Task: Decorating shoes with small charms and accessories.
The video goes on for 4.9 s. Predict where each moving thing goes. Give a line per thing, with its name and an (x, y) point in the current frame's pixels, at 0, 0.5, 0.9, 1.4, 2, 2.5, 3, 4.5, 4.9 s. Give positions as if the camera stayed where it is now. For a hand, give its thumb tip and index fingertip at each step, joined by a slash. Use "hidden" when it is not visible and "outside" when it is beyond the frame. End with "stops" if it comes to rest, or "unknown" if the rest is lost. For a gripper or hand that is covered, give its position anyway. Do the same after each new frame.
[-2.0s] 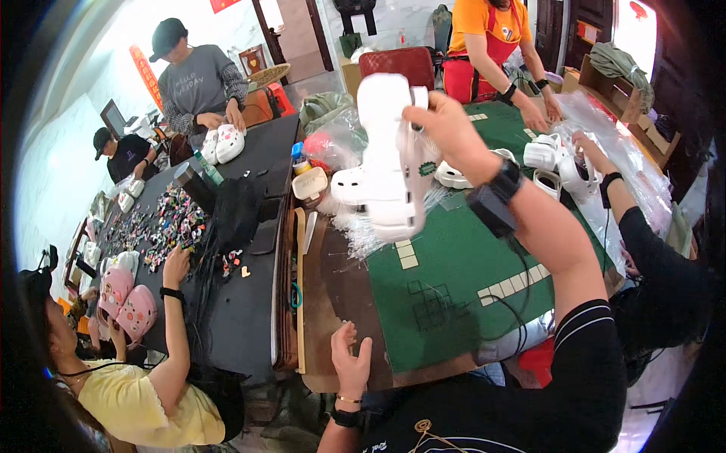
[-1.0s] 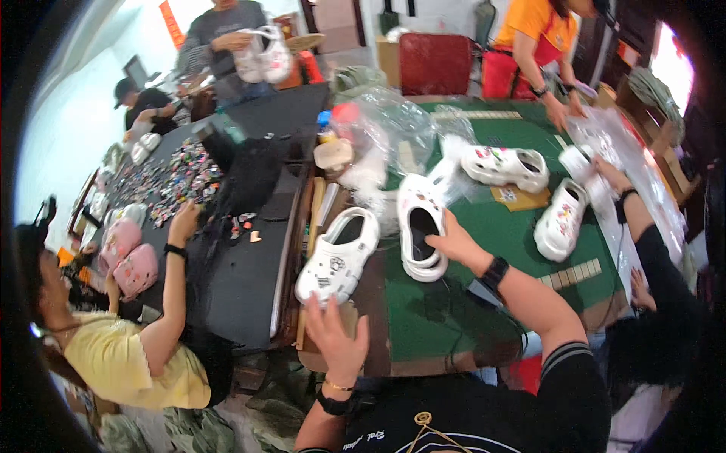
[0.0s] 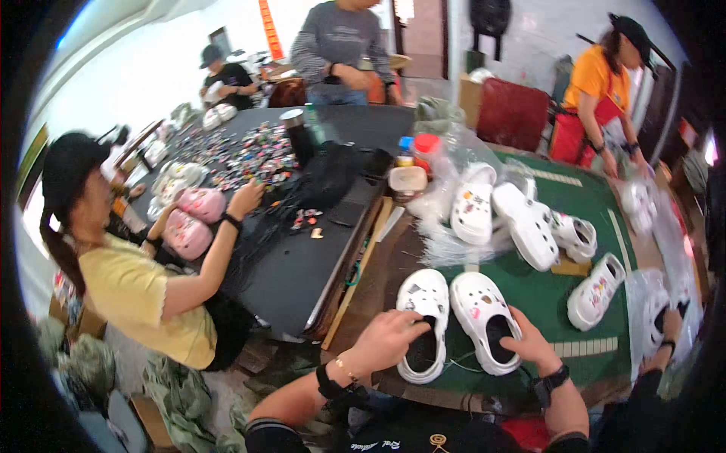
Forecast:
white clog with pink and brown charms: (484, 320) (471, 323) stops
thin clear plastic loop tie: hidden hidden hidden (506, 291) (470, 369) (457, 370) (443, 371) (434, 409) (444, 361)
left hand: (409, 343)/(423, 332) (401, 343)/(401, 308) (399, 341)/(402, 306) (401, 341)/(403, 307) (414, 379)/(411, 370) (409, 327)/(405, 311) (417, 361)/(427, 358) (422, 362)/(409, 378) (417, 337)/(411, 354)
right hand: (504, 342)/(509, 307) (481, 345)/(492, 316) (505, 291)/(504, 281) (516, 294)/(515, 291) (480, 373)/(480, 370) (495, 315)/(498, 311) (466, 383)/(469, 377) (472, 412)/(474, 408) (475, 374)/(478, 371)

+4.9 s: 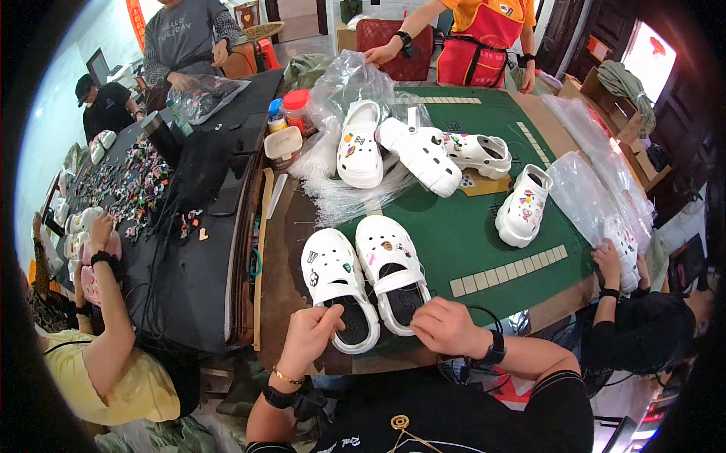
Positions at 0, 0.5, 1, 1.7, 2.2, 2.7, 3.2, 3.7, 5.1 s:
thin clear plastic loop tie: (377, 325) (373, 296) (371, 286) (370, 294) (377, 295) (366, 274) (342, 250) (337, 250) (343, 261)
left hand: (338, 309)/(340, 327) (293, 294)/(307, 310) (296, 279)/(301, 283) (284, 279)/(286, 279) (301, 290)/(306, 295) (323, 251)/(328, 248) (326, 250)/(332, 254) (320, 250)/(326, 252) (340, 260)/(343, 263)
right hand: (417, 328)/(418, 325) (435, 282)/(435, 271) (420, 248)/(418, 248) (421, 241)/(419, 239) (421, 239)/(419, 236) (388, 217)/(381, 212) (353, 245)/(353, 245) (350, 248)/(349, 248) (352, 257)/(349, 257)

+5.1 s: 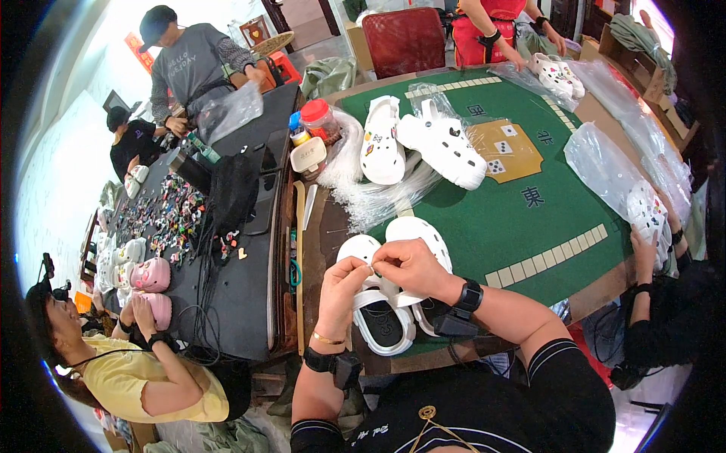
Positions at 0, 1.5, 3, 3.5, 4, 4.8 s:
white clog with green and grey charms: (379, 299) (383, 292) (560, 187) stops
white clog with pink and brown charms: (422, 277) (428, 274) (602, 222) stops
white clog with rainbow charm and paper stuffing: (382, 140) (382, 140) (382, 140) (374, 145) (419, 116) (438, 266)
white clog with pink and black charms: (442, 148) (442, 148) (439, 137) (416, 148) (455, 158) (499, 319)
left hand: (368, 269)/(371, 271) (368, 307)/(366, 300) (371, 323)/(367, 318) (375, 323)/(374, 319) (376, 322)/(373, 316) (475, 364)/(491, 329)
right hand: (379, 264)/(377, 264) (414, 285)/(402, 276) (429, 104)/(418, 84) (400, 133)/(395, 122) (454, 120)/(463, 110) (467, 234)/(446, 217)

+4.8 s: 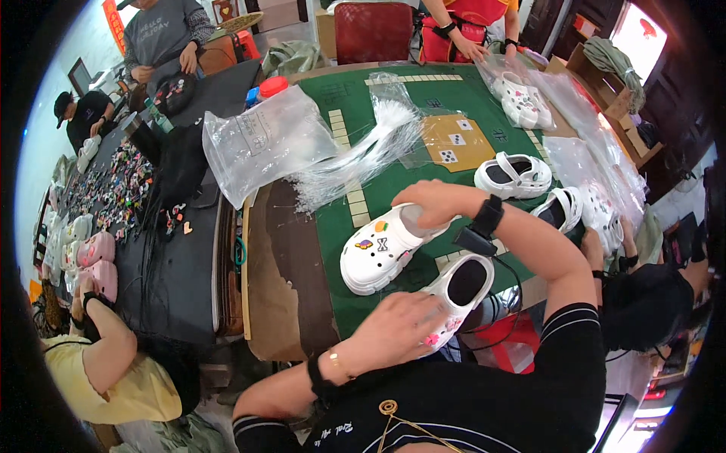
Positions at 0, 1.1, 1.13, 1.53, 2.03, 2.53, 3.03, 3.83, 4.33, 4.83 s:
white clog with rainbow charm and paper stuffing: (388, 246) (379, 263) stops
white clog with pink and black charms: (454, 297) (330, 287) (328, 288) (327, 281) (325, 274) (324, 281) stops
thin clear plastic loop tie: hidden hidden hidden hidden hidden (409, 160) (424, 140) (444, 174) (332, 312) (376, 378)
left hand: (428, 346)/(444, 309) (326, 291)/(305, 257) (324, 291)/(304, 258) (345, 337)/(334, 298) (372, 327)/(360, 287) (381, 306)/(371, 294) (372, 281)/(362, 265) (350, 276)/(346, 259) (299, 295)/(317, 300) (335, 359)/(340, 376)
right hand: (417, 217)/(397, 200) (388, 266)/(409, 248) (387, 264)/(407, 248) (407, 179)/(411, 166) (403, 178)/(403, 177) (425, 187)/(425, 189) (446, 156)/(448, 155) (459, 193)/(460, 189) (403, 329)/(400, 324) (418, 352)/(419, 347)

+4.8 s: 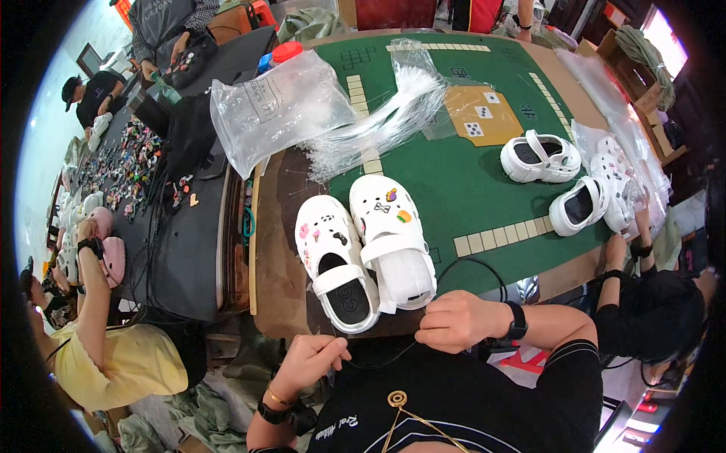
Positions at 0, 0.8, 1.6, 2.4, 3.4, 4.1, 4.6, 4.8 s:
thin clear plastic loop tie: (382, 364) (387, 363) (371, 286) (348, 286) (321, 253) hidden hidden hidden
left hand: (341, 341)/(346, 357) (365, 354)/(360, 377) (336, 299)/(348, 319) (329, 299)/(341, 317) (299, 243)/(302, 242) (394, 244)/(399, 241) (398, 246)/(398, 241) (404, 245)/(400, 240)
right hand: (428, 340)/(430, 334) (423, 319)/(424, 315) (414, 286)/(413, 281) (406, 305)/(401, 273) (406, 321)/(396, 269) (401, 314)/(394, 263) (403, 311)/(392, 265) (407, 309)/(396, 271)

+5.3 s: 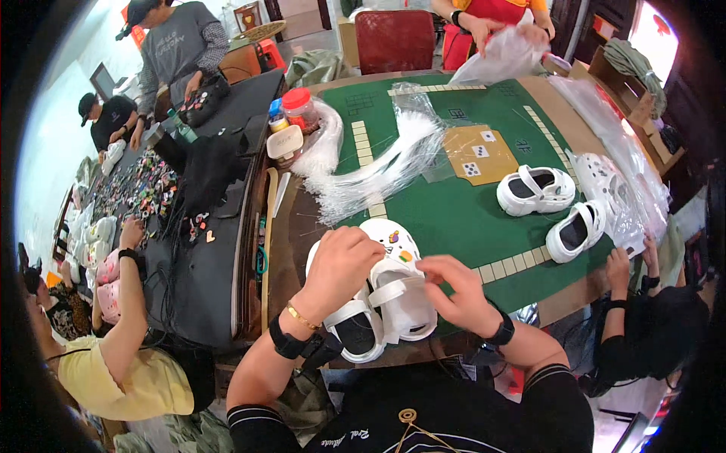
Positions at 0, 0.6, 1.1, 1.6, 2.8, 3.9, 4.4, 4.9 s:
white clog with rainbow charm and paper stuffing: (398, 279) (398, 279) (398, 279) (398, 279) (398, 279) (398, 279) (392, 273) (384, 257)
thin clear plastic loop tie: (397, 263) (364, 256) (361, 257) (360, 257) (359, 264) (346, 276) hidden hidden
left hand: (379, 258)/(377, 255) (347, 259)/(351, 257) (348, 259)/(354, 259) (348, 259)/(357, 261) (357, 269)/(360, 274) (341, 274)/(338, 275) (301, 294)/(299, 285) (306, 298)/(302, 287)
right hand: (426, 289)/(419, 269) (382, 253)/(376, 254) (372, 259)/(373, 258) (370, 256)/(368, 253) (366, 264)/(363, 264) (356, 280)/(356, 271) (391, 333)/(396, 315) (348, 302)/(363, 292)

